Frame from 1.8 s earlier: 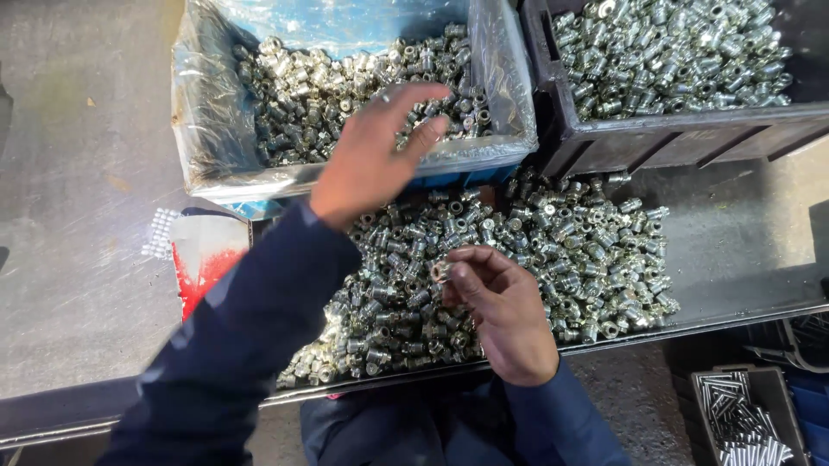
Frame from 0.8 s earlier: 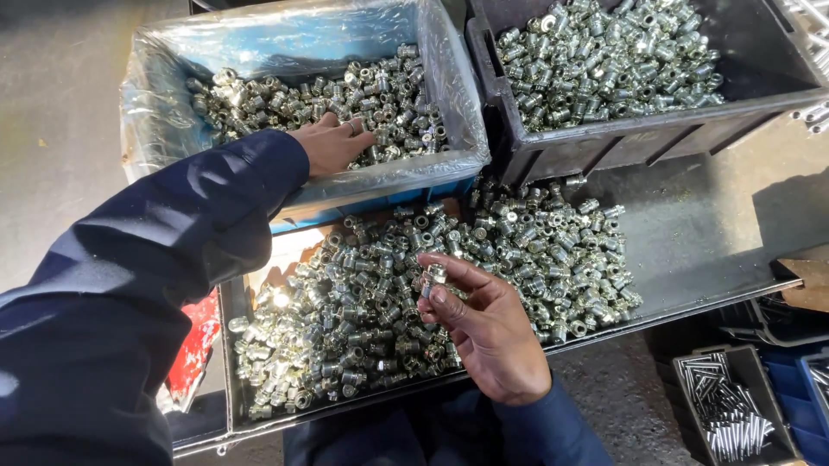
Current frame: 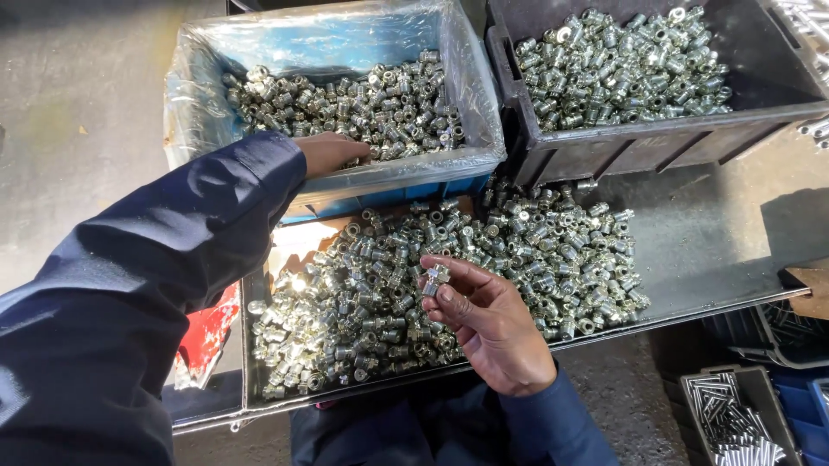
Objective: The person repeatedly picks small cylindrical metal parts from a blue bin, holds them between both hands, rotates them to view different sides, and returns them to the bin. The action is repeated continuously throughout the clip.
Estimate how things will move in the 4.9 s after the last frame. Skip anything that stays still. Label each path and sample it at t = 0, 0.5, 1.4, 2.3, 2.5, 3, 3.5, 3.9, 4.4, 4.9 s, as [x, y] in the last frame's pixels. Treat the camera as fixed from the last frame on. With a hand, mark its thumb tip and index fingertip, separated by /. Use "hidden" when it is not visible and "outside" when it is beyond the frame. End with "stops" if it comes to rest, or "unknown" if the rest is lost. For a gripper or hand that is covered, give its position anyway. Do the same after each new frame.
small silver metal fitting: hidden [305, 178] [383, 254] [395, 288] [389, 278] [385, 269] [386, 270] [380, 245] hidden hidden
small silver metal fitting: hidden hidden [392, 292] [423, 282] [411, 275] [404, 266] [405, 265] hidden hidden hidden
small silver metal fitting: hidden hidden [353, 266] [349, 309] [347, 302] [342, 294] [342, 291] [339, 278] [368, 271] [391, 283]
small silver metal fitting: hidden hidden hidden hidden hidden hidden hidden hidden [390, 291] [411, 273]
left hand: [372, 149]/[350, 164] [347, 193]/[352, 178] [382, 258]/[395, 241] [408, 305]/[399, 274] [388, 294]/[389, 261] [388, 277]/[385, 252] [380, 273]/[385, 252] [357, 245]/[374, 239] [377, 270]/[382, 251] [406, 293]/[401, 266]
right hand: [446, 295]/[435, 256] [432, 275]/[430, 237] [386, 297]/[385, 295] [418, 302]/[420, 263] [412, 296]/[413, 254] [407, 275]/[407, 248] [407, 279]/[408, 248] [415, 265]/[420, 236] [384, 302]/[387, 279] [410, 293]/[410, 256]

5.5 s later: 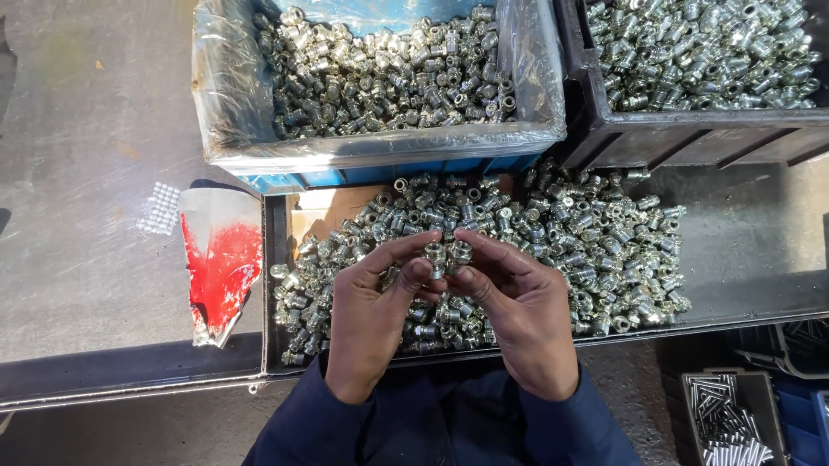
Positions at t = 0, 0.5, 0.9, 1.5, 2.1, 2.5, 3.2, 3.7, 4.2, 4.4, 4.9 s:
small silver metal fitting: [390, 278] [393, 276] [388, 277] [391, 275] [403, 264] [421, 254] [468, 239] [461, 241] [458, 250] [448, 234] hidden
left hand: [431, 263]/[437, 234] [437, 270]/[441, 238] [431, 266]/[434, 236] [432, 266]/[439, 233] [426, 248]/[439, 243] [389, 215]/[422, 191] [433, 128]/[450, 90] [447, 108]/[431, 96] [443, 127]/[430, 130] [439, 130]/[422, 139] [441, 116]/[416, 128]
right hand: [460, 276]/[463, 233] [460, 272]/[459, 234] [462, 271]/[459, 232] [464, 268]/[458, 234] [462, 251]/[454, 220] [430, 277]/[416, 229] [476, 253]/[464, 219] [467, 259]/[458, 219] [464, 263]/[452, 232] [463, 257]/[458, 217] [502, 247]/[488, 212]

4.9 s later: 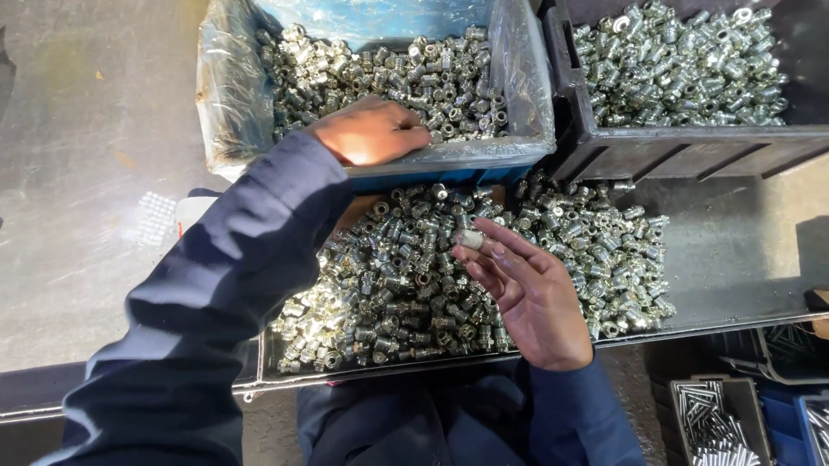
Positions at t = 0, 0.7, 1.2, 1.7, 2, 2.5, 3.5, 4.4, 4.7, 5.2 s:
small silver metal fitting: hidden [373, 305] [383, 299] [422, 272] [426, 271] [431, 263] [434, 259] [438, 261] [433, 245] hidden
left hand: [438, 127]/[413, 139] [400, 259]/[419, 241] [391, 246]/[410, 234] [456, 289]/[439, 231] [455, 289]/[446, 234] [445, 281]/[445, 242] [439, 276]/[437, 239] [434, 265]/[442, 240] [415, 235]/[417, 218] [443, 165]/[447, 135]
right hand: [496, 253]/[482, 220] [444, 258]/[447, 235] [458, 258]/[459, 230] [444, 275]/[462, 245] [452, 283]/[454, 248] [452, 281]/[456, 250] [460, 276]/[460, 240] [469, 271]/[462, 235] [473, 254]/[470, 225] [460, 267]/[463, 264]

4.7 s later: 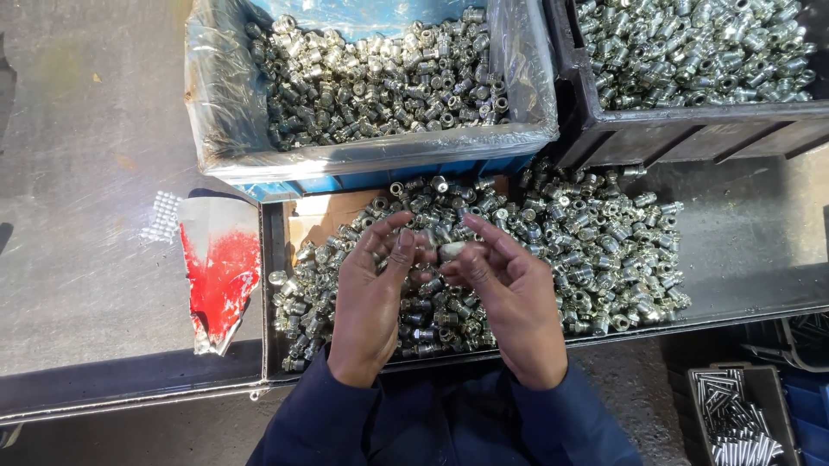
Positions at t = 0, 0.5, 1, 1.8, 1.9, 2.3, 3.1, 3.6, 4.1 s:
small silver metal fitting: hidden [447, 260] [464, 254] [452, 265] [453, 265] [453, 260] hidden hidden hidden
small silver metal fitting: hidden hidden hidden hidden hidden hidden hidden [451, 228] [464, 245]
left hand: [406, 233]/[410, 215] [429, 162]/[434, 128] [378, 118]/[388, 135] [393, 148]/[389, 134] [392, 145]/[385, 128] [384, 135]/[375, 144] [376, 134]/[376, 146] [468, 231]/[453, 237] [459, 269]/[441, 246]
right hand: [466, 251]/[464, 220] [454, 264]/[458, 262] [460, 269]/[464, 238] [462, 275]/[451, 241] [465, 274]/[453, 240] [466, 275]/[455, 239] [476, 252]/[446, 245] [457, 258]/[455, 219] [466, 263]/[471, 236]

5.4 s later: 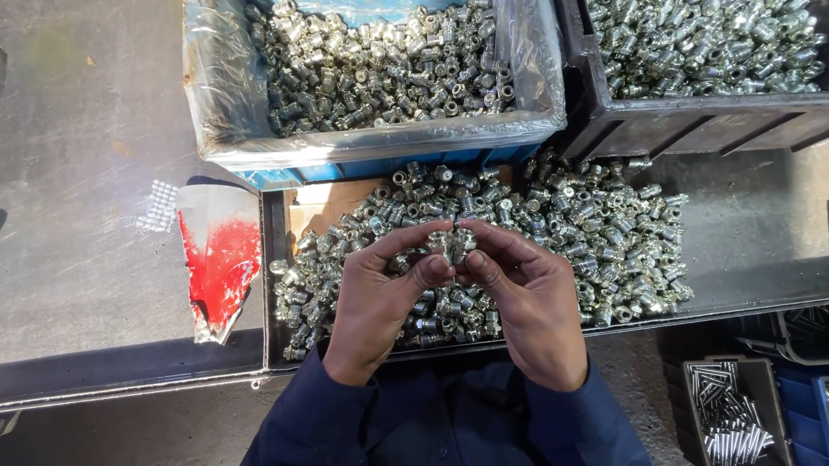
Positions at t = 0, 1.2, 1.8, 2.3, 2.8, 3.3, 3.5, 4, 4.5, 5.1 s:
small silver metal fitting: [462, 243] [468, 246] [466, 243] [488, 213] hidden hidden hidden hidden hidden hidden
small silver metal fitting: hidden hidden hidden hidden [419, 222] [436, 230] [445, 238] stops
small silver metal fitting: hidden hidden hidden hidden [425, 260] [467, 251] [471, 237] stops
left hand: [450, 265]/[449, 223] [440, 258]/[447, 222] [448, 266]/[449, 226] [440, 239]/[444, 216] [404, 220]/[419, 202] [431, 240]/[430, 209] [446, 253]/[444, 221] [440, 254]/[443, 219] stops
right hand: [470, 260]/[468, 222] [482, 257]/[475, 228] [467, 267]/[471, 228] [492, 229]/[487, 200] [411, 279]/[421, 228] [459, 261]/[482, 245] [466, 255]/[494, 220] [468, 258]/[468, 221] [463, 262]/[468, 222] [462, 264]/[465, 224]

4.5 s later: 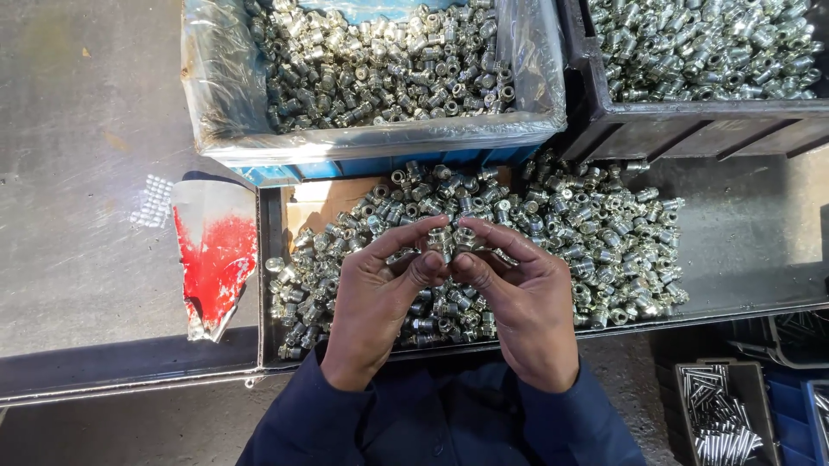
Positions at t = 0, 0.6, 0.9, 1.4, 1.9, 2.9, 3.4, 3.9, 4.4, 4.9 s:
handful of silver metal fittings: hidden hidden hidden hidden hidden hidden hidden hidden [345, 208] [396, 253]
small silver metal fitting: hidden hidden hidden hidden hidden hidden hidden hidden [408, 130] [407, 203]
left hand: [443, 261]/[445, 221] [438, 261]/[443, 222] [439, 260]/[446, 223] [431, 240]/[444, 223] [412, 118]/[394, 60] [396, 122]/[417, 98] [410, 134]/[410, 128] [402, 124]/[398, 125] [336, 198]/[357, 167] [396, 224]/[410, 210]
right hand: [460, 263]/[466, 223] [460, 265]/[464, 225] [463, 266]/[467, 224] [478, 248]/[468, 217] [465, 91]/[460, 68] [439, 127]/[435, 122] [437, 133]/[421, 126] [431, 116]/[421, 113] [383, 159]/[365, 163] [400, 224]/[383, 172]

